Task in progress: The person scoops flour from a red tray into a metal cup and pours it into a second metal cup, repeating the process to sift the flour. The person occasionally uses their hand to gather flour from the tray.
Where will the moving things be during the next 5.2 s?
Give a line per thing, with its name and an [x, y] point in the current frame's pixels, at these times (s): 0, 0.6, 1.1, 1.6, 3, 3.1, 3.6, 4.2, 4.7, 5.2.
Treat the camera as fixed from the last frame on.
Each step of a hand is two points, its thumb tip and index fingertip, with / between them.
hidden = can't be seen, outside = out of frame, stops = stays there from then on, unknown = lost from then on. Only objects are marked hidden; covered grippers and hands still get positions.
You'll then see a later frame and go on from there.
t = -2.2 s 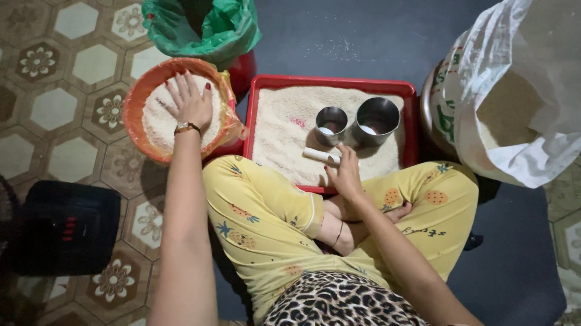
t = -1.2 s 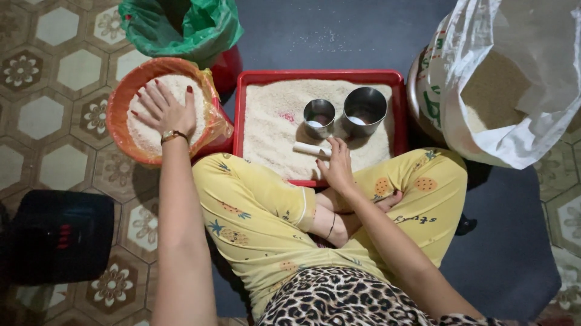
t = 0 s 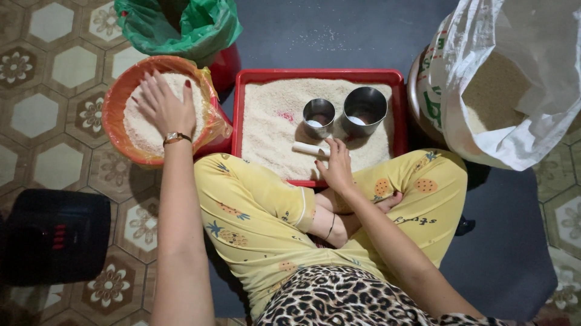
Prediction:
small steel cup: [319, 117] [319, 117] [319, 117] [319, 117] [276, 117] [274, 126] [293, 120] [304, 122] [334, 123] [313, 119]
large steel cup: [364, 110] [364, 110] [364, 110] [362, 111] [351, 121] [352, 120] [360, 109] [349, 117] [381, 90] [352, 96]
left hand: [190, 83]/[157, 75] [192, 85]/[158, 74] [191, 84]/[158, 74] [186, 85]/[152, 74] [273, 110]/[270, 112] [276, 117]/[271, 117] [315, 126]/[308, 119] [298, 114]/[289, 116] [327, 139]/[330, 138] [306, 144]/[310, 140]
right hand: [317, 163]/[326, 139] [317, 162]/[326, 139] [317, 160]/[326, 138] [371, 109]/[387, 96] [351, 125]/[363, 99] [351, 126]/[366, 101] [342, 130]/[363, 102] [345, 118]/[370, 106] [360, 115]/[397, 90] [339, 127]/[359, 103]

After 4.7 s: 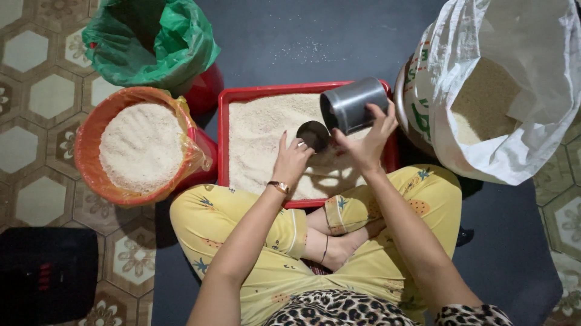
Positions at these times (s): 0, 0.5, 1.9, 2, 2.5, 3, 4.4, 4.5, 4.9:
small steel cup: [312, 137] [292, 133] [298, 133] [298, 133] [298, 133] [301, 134] [186, 94] [234, 86] [314, 132]
large steel cup: [353, 105] [324, 113] [356, 124] [358, 124] [358, 123] [357, 123] [363, 119] stops
short white plastic pipe: [317, 169] [317, 169] [311, 131] [295, 114] [321, 162] stops
left hand: [307, 154]/[310, 153] [287, 158]/[291, 154] [307, 140]/[304, 132] [293, 129]/[289, 118] [317, 156]/[316, 145] [316, 150]/[290, 115] [265, 119]/[278, 121] [261, 119]/[274, 124] [311, 124]/[307, 130]
right hand: [334, 131]/[368, 105] [314, 145]/[331, 121] [368, 122]/[382, 122] [368, 121]/[381, 122] [370, 121]/[382, 122] [367, 121]/[385, 117] [225, 85]/[166, 69] [263, 91]/[221, 56] [318, 152]/[317, 114]

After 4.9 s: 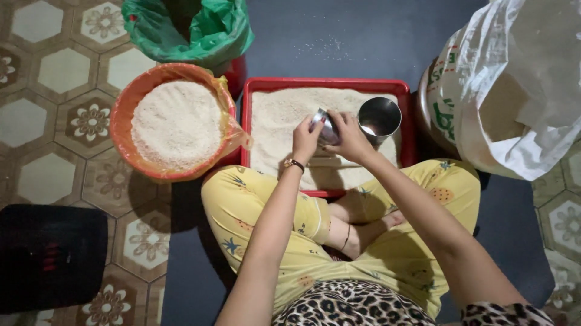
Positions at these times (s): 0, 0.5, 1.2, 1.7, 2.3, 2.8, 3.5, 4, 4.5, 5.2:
small steel cup: [326, 128] [299, 111] [276, 110] [288, 124] [304, 125] [306, 116] [322, 120] [328, 124] stops
large steel cup: [379, 120] [373, 114] [357, 117] [390, 91] [366, 112] [375, 113] [373, 83] [375, 93] [386, 106] [386, 106]
short white plastic pipe: [333, 163] [333, 163] [333, 163] [333, 163] [333, 163] [333, 163] [333, 163] [333, 163] [333, 163] [324, 144]
left hand: [322, 120]/[318, 126] [311, 121]/[309, 120] [274, 112]/[273, 111] [304, 130]/[302, 128] [308, 126]/[306, 125] [312, 125]/[314, 121] [316, 144]/[318, 141] [302, 114]/[301, 115] [299, 114]/[298, 116] [292, 107]/[292, 110]
right hand: [328, 147]/[330, 110] [375, 116]/[387, 118] [355, 120]/[366, 100] [364, 116]/[383, 89] [341, 136]/[361, 109] [355, 125]/[383, 109] [341, 123]/[362, 89] [373, 99]/[393, 99] [354, 143]/[366, 133] [325, 154]/[325, 142]

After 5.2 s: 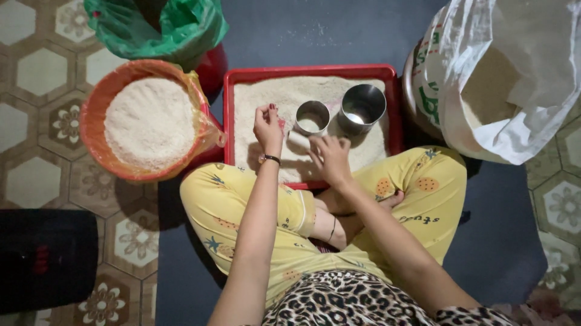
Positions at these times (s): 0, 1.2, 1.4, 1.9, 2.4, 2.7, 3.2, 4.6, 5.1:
small steel cup: [312, 120] [309, 118] [305, 118] [255, 94] [146, 35] [265, 35] [292, 118] [273, 122] [278, 124]
large steel cup: [361, 108] [361, 108] [361, 108] [361, 108] [361, 108] [361, 108] [361, 108] [350, 110] [329, 123]
short white plastic pipe: [307, 144] [312, 155] stops
left hand: [273, 106]/[274, 108] [293, 109]/[293, 114] [288, 106]/[289, 116] [259, 104]/[281, 101] [253, 103]/[273, 97] [255, 105]/[269, 97] [282, 113]/[286, 118] [276, 119]/[276, 121] [271, 122]/[267, 119]
right hand: [309, 153]/[309, 141] [307, 138]/[312, 128] [304, 134]/[315, 124] [255, 122]/[242, 70] [123, 70]/[88, 69] [239, 74]/[207, 46] [318, 112]/[320, 80] [329, 123]/[354, 98] [322, 125]/[347, 108]

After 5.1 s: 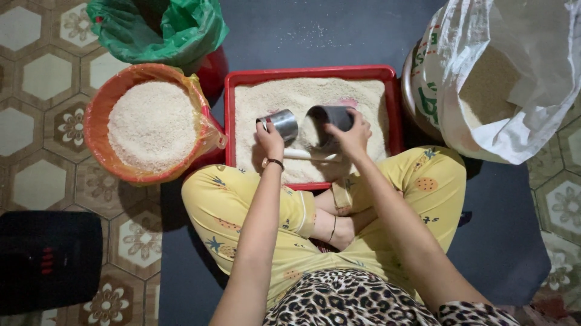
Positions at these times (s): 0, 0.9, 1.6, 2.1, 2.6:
small steel cup: [279, 126] [305, 120] stops
large steel cup: [329, 125] [340, 87] [362, 101] [362, 107] [362, 107]
left hand: [272, 124]/[268, 121] [300, 140]/[304, 140] [290, 114]/[288, 116] [273, 111]/[277, 114] [267, 111]/[272, 114]
right hand: [322, 127]/[347, 110] [330, 120]/[349, 81] [373, 98]/[382, 108] [321, 151]/[325, 140] [309, 163]/[308, 145]

